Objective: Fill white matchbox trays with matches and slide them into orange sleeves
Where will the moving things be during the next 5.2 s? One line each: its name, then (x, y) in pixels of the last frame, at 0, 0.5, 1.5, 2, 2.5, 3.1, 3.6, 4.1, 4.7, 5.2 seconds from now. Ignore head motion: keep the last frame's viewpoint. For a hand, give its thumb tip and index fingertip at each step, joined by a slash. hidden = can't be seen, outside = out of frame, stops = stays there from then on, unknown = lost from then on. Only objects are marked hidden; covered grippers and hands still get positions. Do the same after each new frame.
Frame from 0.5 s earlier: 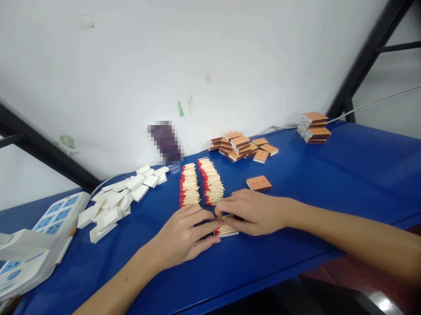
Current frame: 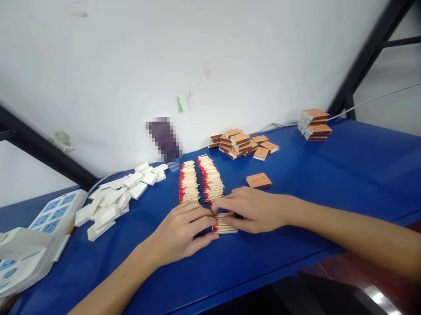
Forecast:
white matchbox tray filled with matches: (224, 224) (225, 223) (224, 224) (224, 223) (224, 223) (225, 222) (223, 219) (223, 218) (221, 215) (222, 220)
orange matchbox sleeve: (259, 181) (259, 181) (259, 181) (259, 181) (259, 181) (260, 192) (261, 202) (244, 217) (237, 207) (231, 214)
left hand: (217, 234)/(218, 226) (214, 232)/(219, 226) (217, 231)/(221, 227) (216, 228)/(220, 219) (215, 229)/(219, 216) (217, 231)/(224, 217) (218, 229)/(222, 217) stops
right hand: (227, 220)/(220, 219) (226, 219)/(220, 219) (225, 215)/(218, 219) (225, 217)/(219, 221) (224, 215)/(221, 221) (242, 189)/(242, 178) (272, 207)/(262, 199) (251, 235)/(247, 211) (243, 216)/(237, 202) (240, 224)/(236, 209)

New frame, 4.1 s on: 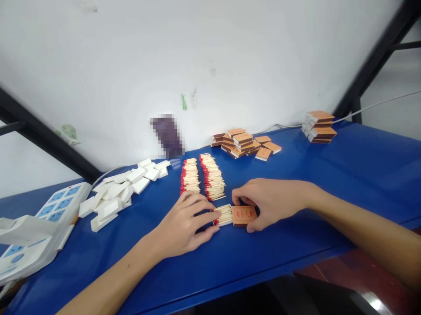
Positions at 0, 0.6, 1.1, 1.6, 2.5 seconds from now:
white matchbox tray filled with matches: (223, 215) (221, 212) (223, 217) (223, 219) (223, 224)
orange matchbox sleeve: (244, 215) (237, 205) (231, 212) (230, 215) (227, 222)
right hand: (251, 232)/(247, 209) (244, 214)/(238, 200) (240, 222)/(236, 207) (238, 227)/(232, 211) (235, 236)/(229, 216)

